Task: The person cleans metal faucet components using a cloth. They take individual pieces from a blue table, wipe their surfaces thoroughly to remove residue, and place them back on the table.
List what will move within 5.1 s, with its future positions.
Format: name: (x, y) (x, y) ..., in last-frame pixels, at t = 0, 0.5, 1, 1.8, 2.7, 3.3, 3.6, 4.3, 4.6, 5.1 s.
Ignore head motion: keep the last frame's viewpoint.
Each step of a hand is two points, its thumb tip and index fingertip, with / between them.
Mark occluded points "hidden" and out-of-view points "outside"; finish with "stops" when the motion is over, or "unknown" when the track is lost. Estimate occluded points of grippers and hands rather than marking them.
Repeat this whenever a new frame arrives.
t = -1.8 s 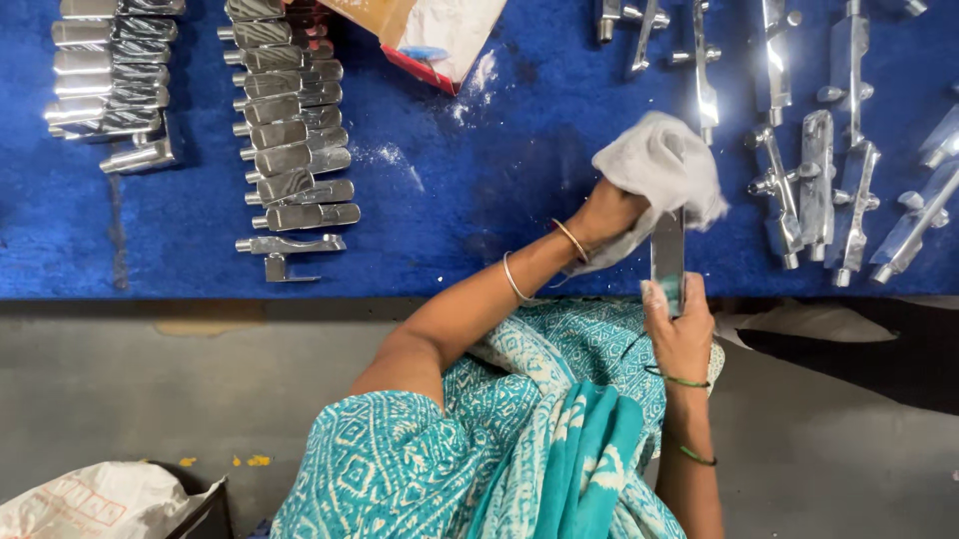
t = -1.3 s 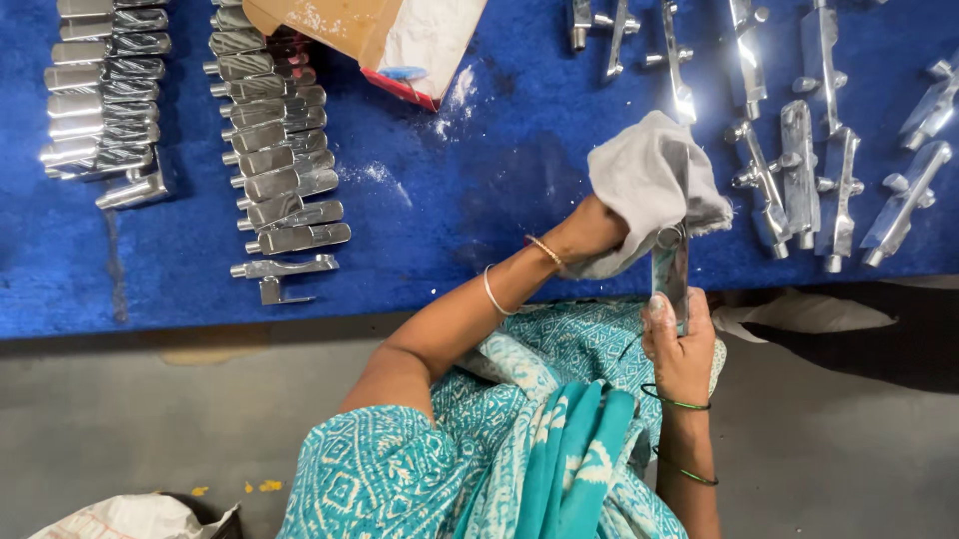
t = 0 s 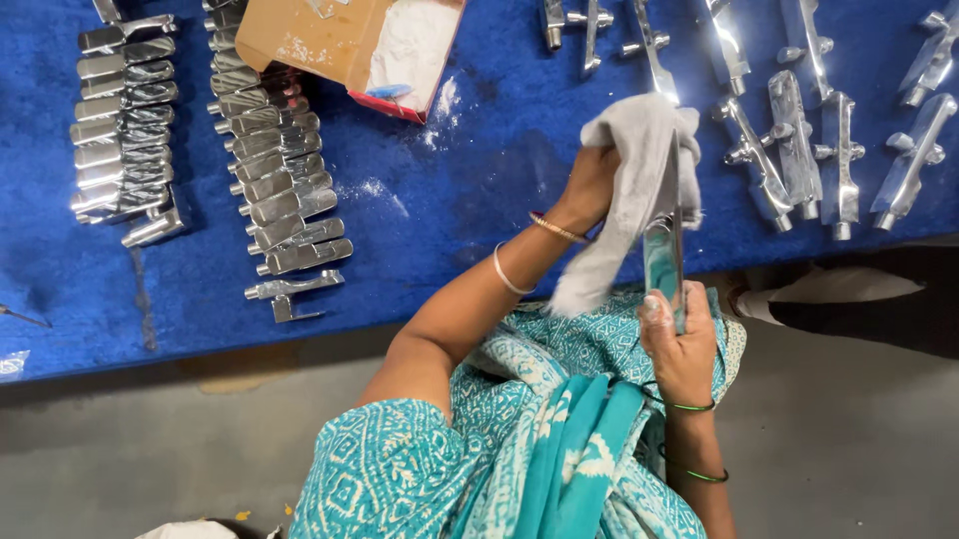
light grey cloth: (641, 165) (627, 161) (619, 156) (569, 158) (608, 189) (579, 144) (608, 214) (575, 138) (521, 121) (485, 123)
long chrome faucet body: (664, 237) (666, 225) (650, 225) (667, 231) (609, 230) (598, 223) (596, 225) (595, 211) (607, 196) (601, 208)
left hand: (652, 171)/(654, 141) (640, 170)/(643, 142) (646, 164)/(649, 138) (581, 133)/(601, 116) (611, 229)/(618, 186) (598, 198)/(606, 166) (609, 264)/(622, 223) (579, 188)/(588, 155) (502, 126)/(515, 110) (491, 139)/(499, 119)
right hand: (651, 299)/(658, 301) (658, 295)/(645, 296) (664, 289)/(622, 315) (669, 295)/(663, 298) (613, 274)/(630, 282) (608, 278)/(625, 285) (608, 283)/(621, 286) (609, 279)/(611, 287) (653, 257)/(633, 279) (617, 264)/(629, 281)

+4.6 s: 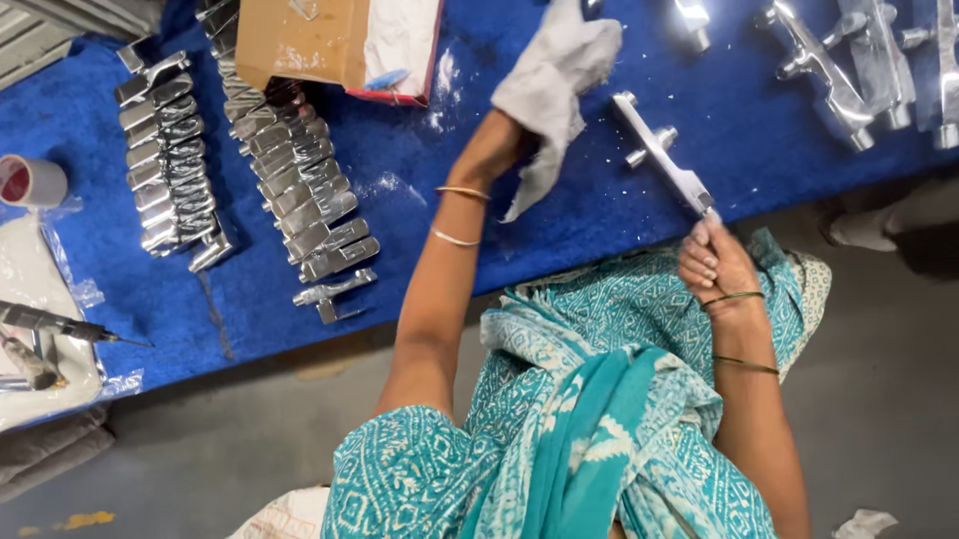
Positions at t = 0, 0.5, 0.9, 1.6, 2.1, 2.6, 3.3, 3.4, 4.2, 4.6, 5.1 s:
light grey cloth: (550, 87) (513, 97) (634, 139) (503, 126) (542, 116) (634, 165) (645, 155) (624, 110) (660, 165) (567, 68) (613, 173)
long chrome faucet body: (661, 153) (658, 166) (777, 166) (677, 174) (659, 166) (626, 198) (629, 214) (620, 194) (622, 201) (625, 179) (656, 141)
left hand: (528, 98)/(544, 76) (519, 114)/(529, 88) (639, 173)/(642, 126) (487, 136)/(508, 132) (519, 125)/(537, 117) (634, 221)/(639, 181) (627, 200)/(629, 151) (619, 161)/(612, 108) (628, 200)/(642, 163) (560, 112)/(558, 85) (629, 177)/(639, 160)
right hand: (725, 215)/(702, 243) (683, 227)/(700, 243) (778, 249)/(762, 271) (673, 256)/(695, 257) (679, 236)/(688, 245) (646, 255)/(666, 253) (633, 261)/(654, 264) (630, 258)/(654, 263) (633, 260)/(657, 264) (637, 252)/(665, 252) (663, 241)/(654, 252)

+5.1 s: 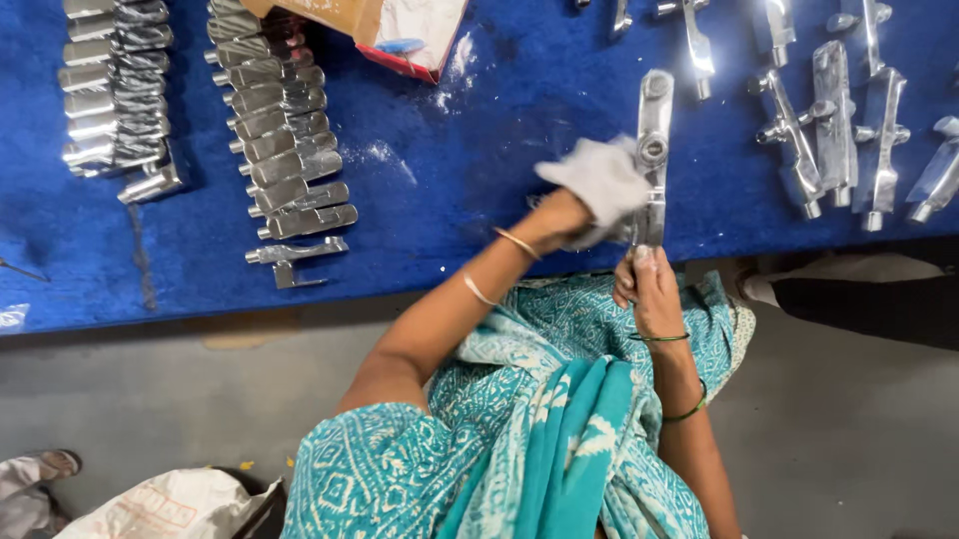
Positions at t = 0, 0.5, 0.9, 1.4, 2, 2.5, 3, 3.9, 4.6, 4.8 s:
light grey cloth: (602, 180) (649, 186) (664, 200) (644, 201) (625, 115) (628, 109) (636, 153) (574, 175) stops
long chrome faucet body: (652, 157) (688, 143) (699, 141) (677, 174) (652, 207) (662, 206) (688, 229) (776, 248) (947, 151) (949, 141)
left hand: (619, 186)/(626, 172) (656, 190)/(668, 171) (689, 203)/(697, 175) (666, 202)/(673, 175) (669, 136)/(660, 99) (645, 116)/(653, 94) (653, 164)/(656, 143) (589, 143)/(591, 144) (579, 144)/(577, 142) (577, 142)/(574, 140)
right hand: (641, 251)/(630, 260) (661, 264)/(652, 273) (653, 273)/(650, 274) (658, 295)/(657, 303) (655, 290)/(644, 281) (659, 283)/(672, 257) (667, 284)/(706, 241) (762, 313)/(798, 279) (906, 230)/outside (912, 195)/outside

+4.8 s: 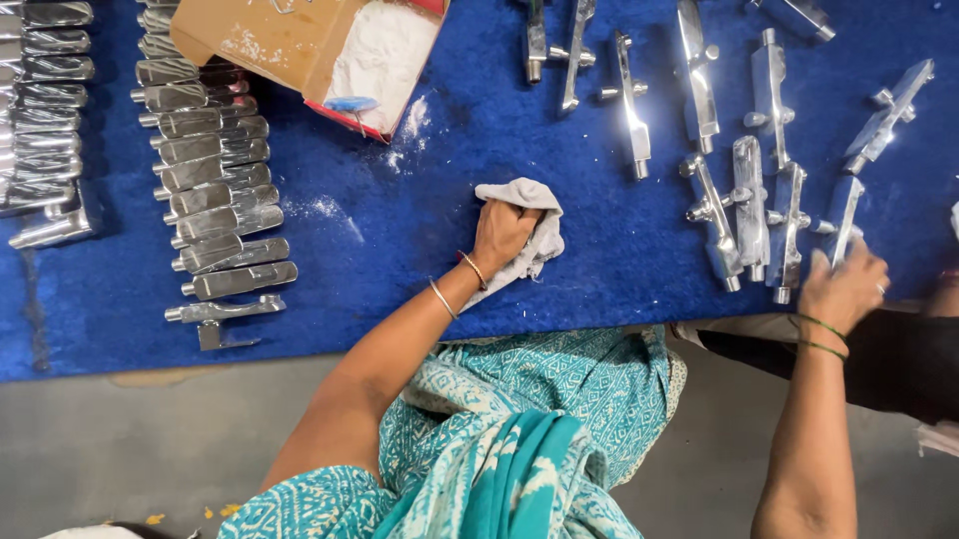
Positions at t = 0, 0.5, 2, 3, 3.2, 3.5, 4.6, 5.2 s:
light grey cloth: (532, 225) (531, 233) (610, 180) (609, 163) (618, 205) (613, 163) (528, 142) (630, 184)
long chrome faucet body: (631, 100) (623, 99) (624, 248) (618, 233) (612, 236) (611, 236) (629, 223) (615, 294)
left hand: (541, 199)/(537, 195) (541, 205)/(538, 204) (609, 239)/(617, 193) (602, 230)/(609, 182) (600, 258)/(610, 216) (606, 238)/(606, 181) (535, 179)/(541, 160) (647, 179)/(652, 169)
right hand: (812, 259)/(848, 242) (631, 166)/(664, 166) (597, 288)/(619, 294) (589, 286)/(610, 290) (585, 287)/(606, 292) (584, 289)/(606, 291) (626, 269)/(617, 275) (578, 329)/(597, 324)

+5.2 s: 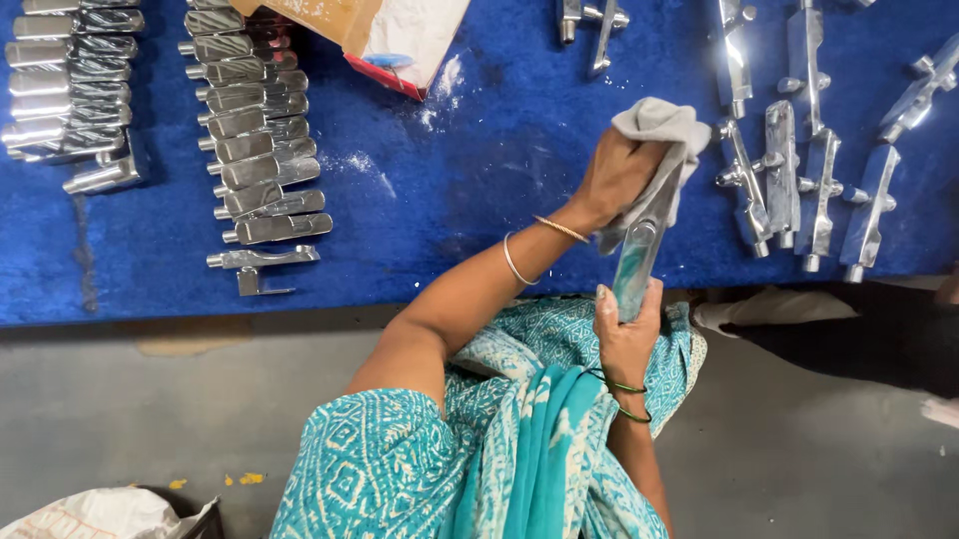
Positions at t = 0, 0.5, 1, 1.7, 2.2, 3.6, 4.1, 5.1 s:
light grey cloth: (662, 147) (687, 162) (704, 165) (690, 175) (675, 173) (631, 139) (655, 222) (634, 195)
long chrome faucet body: (643, 240) (672, 259) (686, 266) (697, 258) (698, 253) (656, 215) (646, 235) (638, 227)
left hand: (679, 139)/(685, 133) (704, 168)/(706, 155) (721, 172)/(724, 152) (700, 201)/(707, 172) (685, 188)/(692, 159) (630, 194)/(634, 161) (639, 268)/(656, 240) (634, 260)/(647, 212)
right hand: (604, 289)/(624, 285) (622, 308)/(642, 303) (634, 313)/(654, 312) (641, 316)/(658, 307) (677, 310)/(691, 279) (709, 241)/(650, 234) (707, 255)/(652, 254) (700, 258)/(643, 257)

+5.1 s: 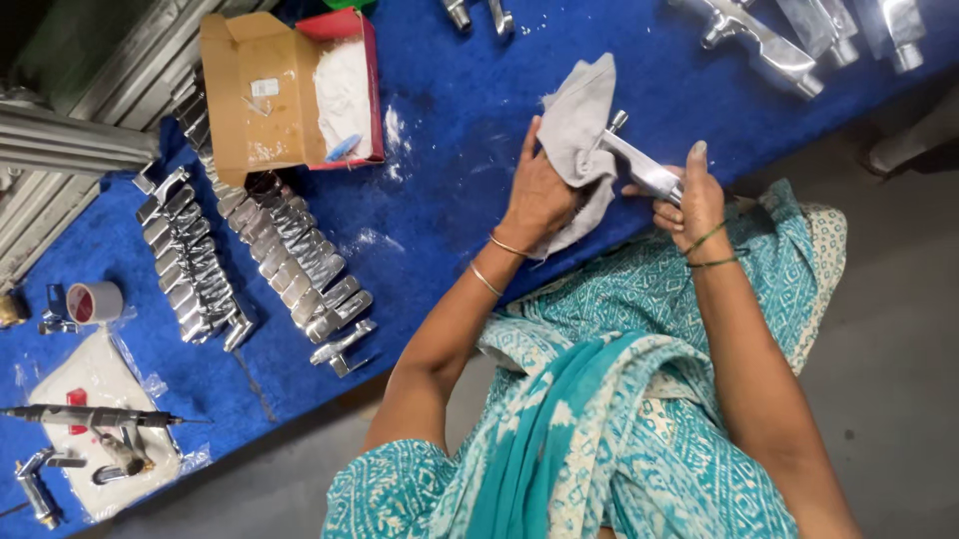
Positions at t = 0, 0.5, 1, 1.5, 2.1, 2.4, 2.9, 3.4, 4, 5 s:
light grey cloth: (580, 132) (593, 133) (535, 132) (568, 112) (571, 105) (576, 117) (580, 226) (648, 240) (601, 135) (595, 134)
long chrome faucet body: (623, 150) (630, 155) (606, 151) (598, 173) (612, 188) (629, 187) (699, 173) (697, 128) (645, 186) (646, 176)
left hand: (616, 195)/(604, 139) (620, 190)/(617, 146) (531, 134)/(534, 116) (588, 125)/(588, 108) (592, 115)/(590, 91) (602, 150)/(598, 107) (598, 190)/(613, 170) (659, 232)/(679, 204) (652, 162)/(646, 134) (619, 161)/(614, 103)
right hand: (708, 145)/(650, 176) (702, 142)/(642, 177) (648, 173)/(631, 186) (602, 238)/(615, 201) (607, 255)/(616, 222) (618, 256)/(627, 228) (872, 108)/(809, 124) (691, 185)/(682, 159) (638, 236)/(666, 166) (646, 245)/(666, 174)

